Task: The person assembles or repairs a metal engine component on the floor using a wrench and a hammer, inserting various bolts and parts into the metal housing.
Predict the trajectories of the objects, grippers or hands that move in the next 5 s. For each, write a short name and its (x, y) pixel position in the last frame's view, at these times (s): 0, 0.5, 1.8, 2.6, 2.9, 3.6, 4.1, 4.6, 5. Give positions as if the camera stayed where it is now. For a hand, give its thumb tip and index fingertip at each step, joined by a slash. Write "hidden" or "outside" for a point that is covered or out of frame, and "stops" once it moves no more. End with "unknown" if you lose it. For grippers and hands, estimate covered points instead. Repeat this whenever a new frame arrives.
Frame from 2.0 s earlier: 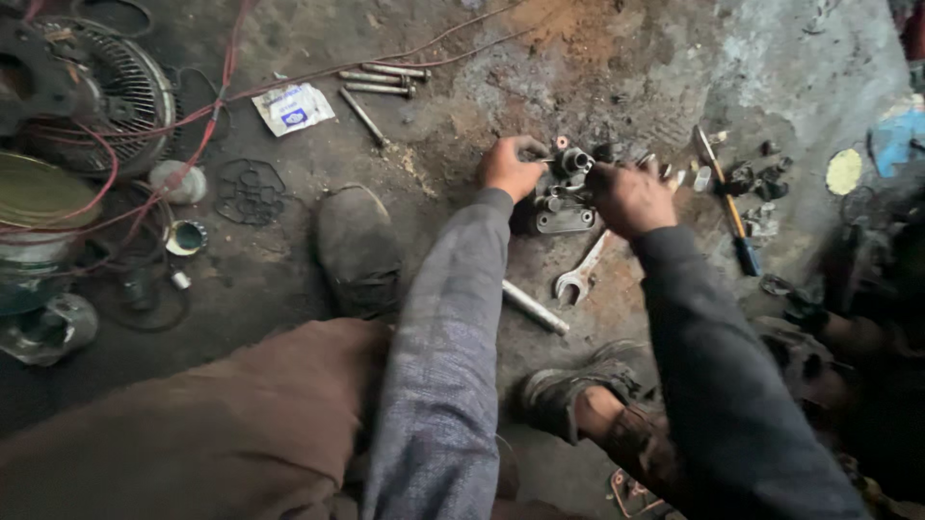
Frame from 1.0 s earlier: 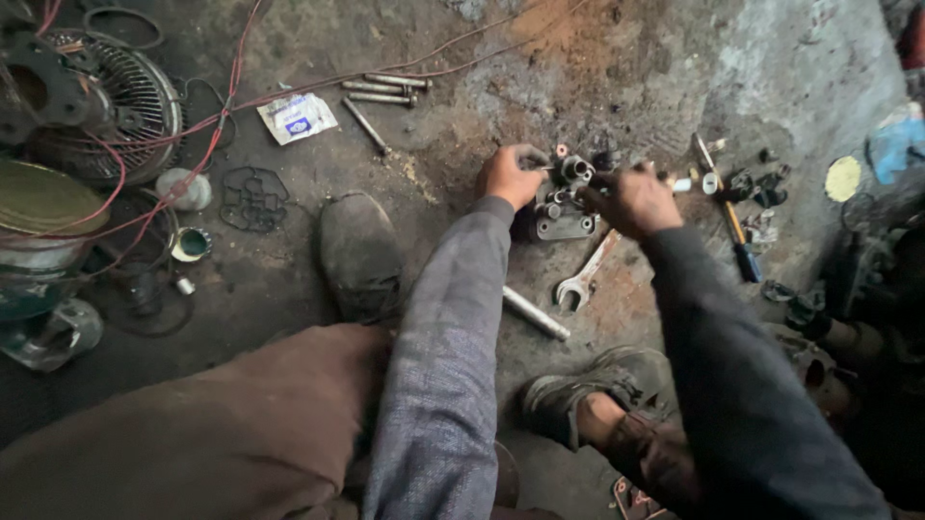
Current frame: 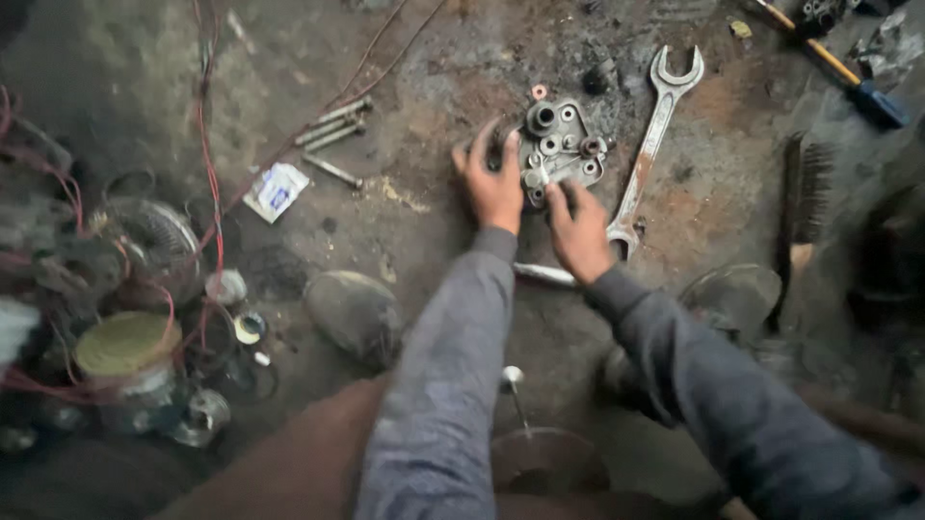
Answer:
grey metal engine housing: (558, 150) (546, 135) (539, 129) (544, 133) (546, 127) (528, 126) stops
slim silver ring wrench: (561, 202) (600, 173) (587, 186) (507, 197) (515, 199) (578, 179) (577, 164) (565, 171) (573, 175)
left hand: (514, 137)/(495, 122) (509, 101)/(507, 96) (524, 125)/(516, 117) (527, 123)/(515, 110) (515, 118)/(505, 107) (515, 116)/(511, 105) (524, 110)/(517, 106) (515, 112)/(506, 104) (518, 117)/(509, 108)
right hand: (546, 190)/(555, 191) (586, 137)/(587, 151) (566, 166)/(578, 164) (504, 193)/(496, 193) (514, 194)/(504, 191) (564, 164)/(568, 174) (580, 179)/(595, 161) (590, 192)/(606, 175) (588, 139)/(607, 125)

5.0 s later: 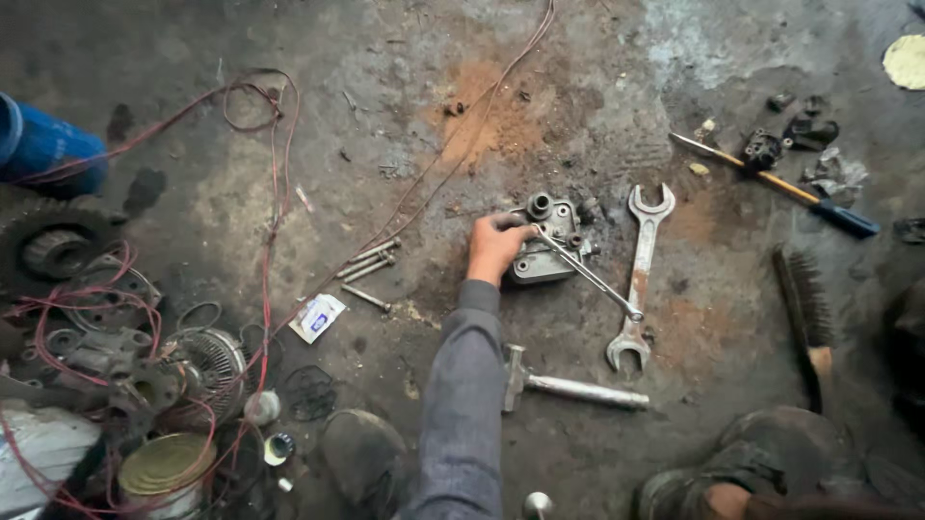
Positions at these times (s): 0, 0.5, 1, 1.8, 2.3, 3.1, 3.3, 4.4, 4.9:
grey metal engine housing: (542, 243) (541, 235) (541, 228) (547, 230) (549, 228) (551, 224) (551, 225) (548, 233) (548, 233)
slim silver ring wrench: (587, 273) (584, 264) (588, 246) (599, 199) (611, 222) (624, 216) (623, 210) (602, 177) (610, 204)
left hand: (530, 231)/(523, 227) (533, 217)/(525, 214) (531, 215)/(518, 209) (525, 222)/(521, 226) (530, 223)/(516, 225) (535, 222)/(528, 223) stops
right hand: (587, 233)/(603, 224) (592, 275)/(609, 262) (598, 276)/(626, 257) (599, 199)/(626, 197) (608, 226)/(626, 224) (640, 222)/(643, 209) (643, 212)/(658, 205) (553, 206)/(559, 192) (582, 220)/(591, 198)

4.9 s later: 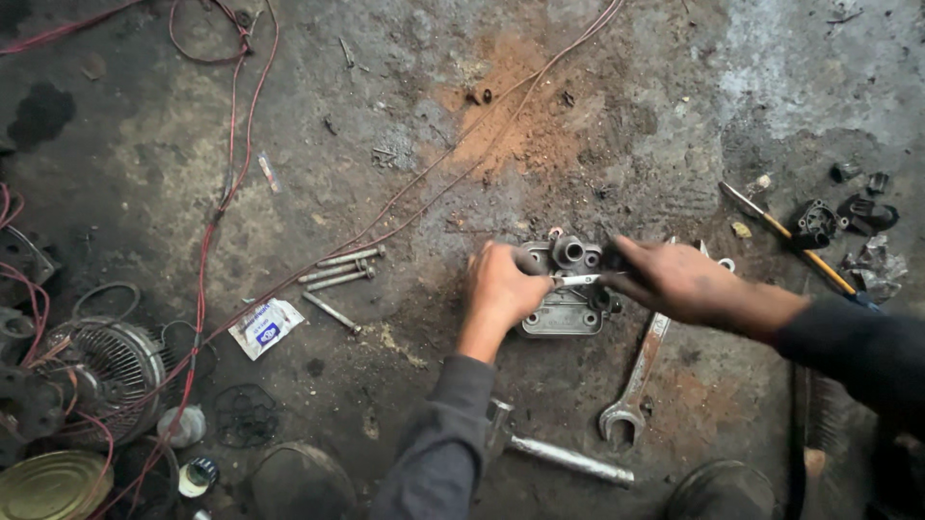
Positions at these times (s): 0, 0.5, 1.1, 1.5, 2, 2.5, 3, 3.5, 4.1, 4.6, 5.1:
slim silver ring wrench: (643, 273) (636, 271) (585, 353) (641, 263) (567, 374) (642, 247) (633, 240) (543, 362) (566, 361) (632, 295) (574, 350)
left hand: (546, 280)/(540, 277) (540, 273)/(532, 272) (546, 276)/(538, 270) (544, 277)/(536, 275) (548, 283)/(540, 276) (543, 276)/(535, 274) (540, 277)/(534, 272) (531, 266)/(526, 264) (506, 246)/(524, 242) (497, 268)/(503, 261) (494, 261)/(500, 260)
right hand: (606, 285)/(621, 255) (604, 277)/(606, 269) (581, 350)/(571, 344) (611, 268)/(628, 251) (570, 372)/(563, 364) (626, 261)/(624, 236) (617, 259)/(623, 240) (545, 350)/(538, 355) (567, 344)/(563, 344) (595, 297)/(618, 292) (569, 329)/(580, 326)

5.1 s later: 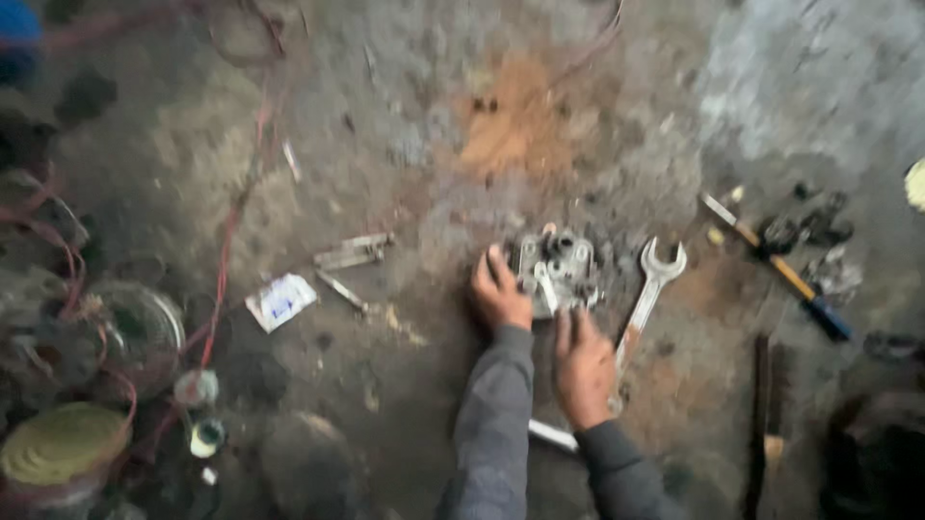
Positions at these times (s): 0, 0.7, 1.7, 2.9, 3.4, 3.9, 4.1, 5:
slim silver ring wrench: (564, 329) (613, 240) (624, 271) (626, 288) (578, 332) (621, 315) (636, 282) (621, 244)
right hand: (560, 310)/(570, 309) (589, 257)/(597, 239) (592, 268)/(606, 269) (616, 280)/(654, 310) (578, 331)/(577, 321) (614, 309)/(642, 340) (610, 277)/(646, 289) (607, 251)/(639, 252)

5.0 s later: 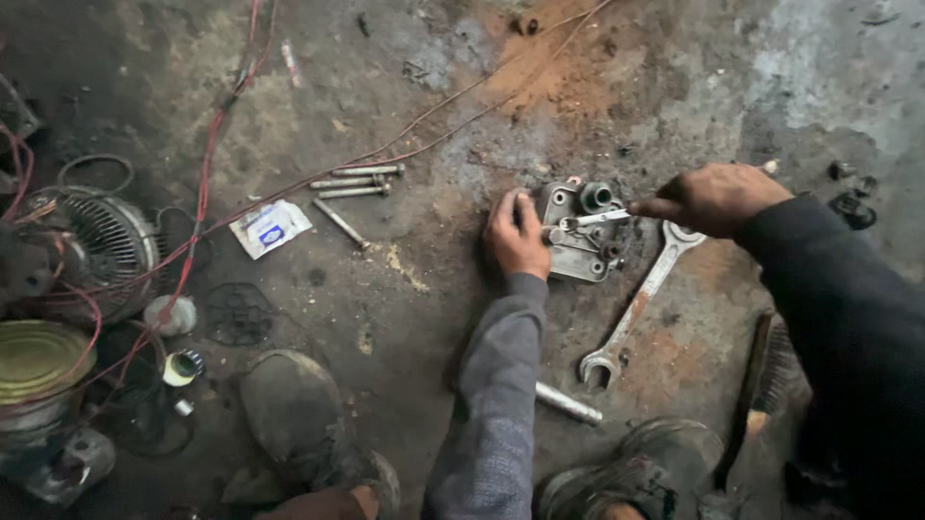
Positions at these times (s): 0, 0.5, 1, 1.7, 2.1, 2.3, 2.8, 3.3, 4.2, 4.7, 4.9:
slim silver ring wrench: (653, 207) (648, 228) (558, 299) (657, 226) (629, 277) (557, 294) (662, 235) (587, 296) (586, 294) (645, 263) (664, 214)
right hand: (639, 212)/(669, 217) (639, 225)/(674, 233) (566, 298)/(538, 319) (651, 224)/(707, 238) (621, 268)/(631, 281) (554, 301)/(551, 303) (646, 231)/(693, 244) (582, 277)/(579, 277) (584, 281)/(588, 289) (632, 259)/(672, 283) (641, 219)/(673, 225)

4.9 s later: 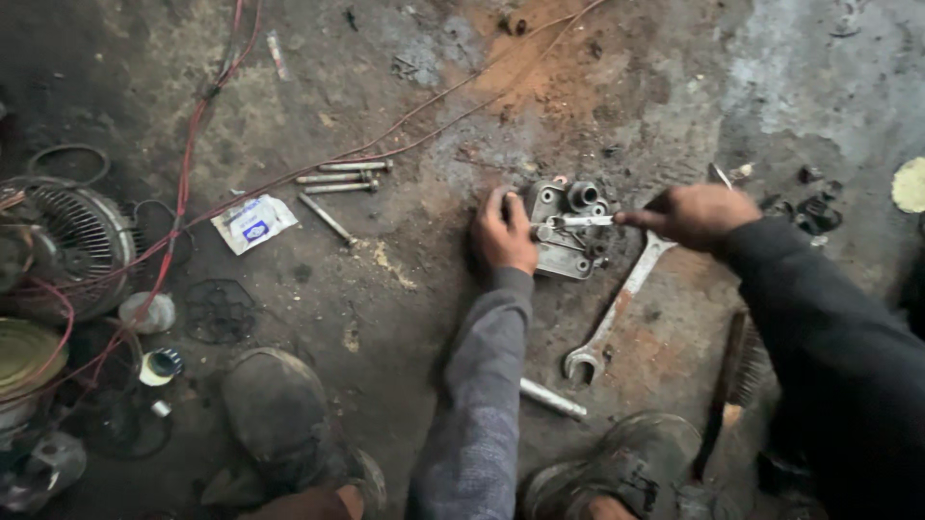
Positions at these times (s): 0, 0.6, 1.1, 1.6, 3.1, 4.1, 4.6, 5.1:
grey metal engine housing: (567, 230) (571, 230) (575, 236) (573, 231) (576, 239) (571, 251) (568, 254) (591, 247)
slim silver ring wrench: (640, 218) (534, 288) (625, 269) (640, 224) (627, 279) (596, 301) (616, 298) (613, 313)
left hand: (513, 193)/(511, 188) (513, 193)/(513, 191) (519, 197)/(517, 193) (514, 196)/(514, 193) (525, 190)/(523, 185) (535, 202)/(527, 203) (538, 192)/(551, 201) (570, 217)/(583, 206)
right hand: (619, 223)/(649, 229) (524, 296)/(528, 295) (620, 253)/(651, 291) (628, 232)/(673, 244) (615, 267)/(637, 306) (595, 298)/(604, 334) (605, 288)/(625, 315) (619, 311)/(627, 341)

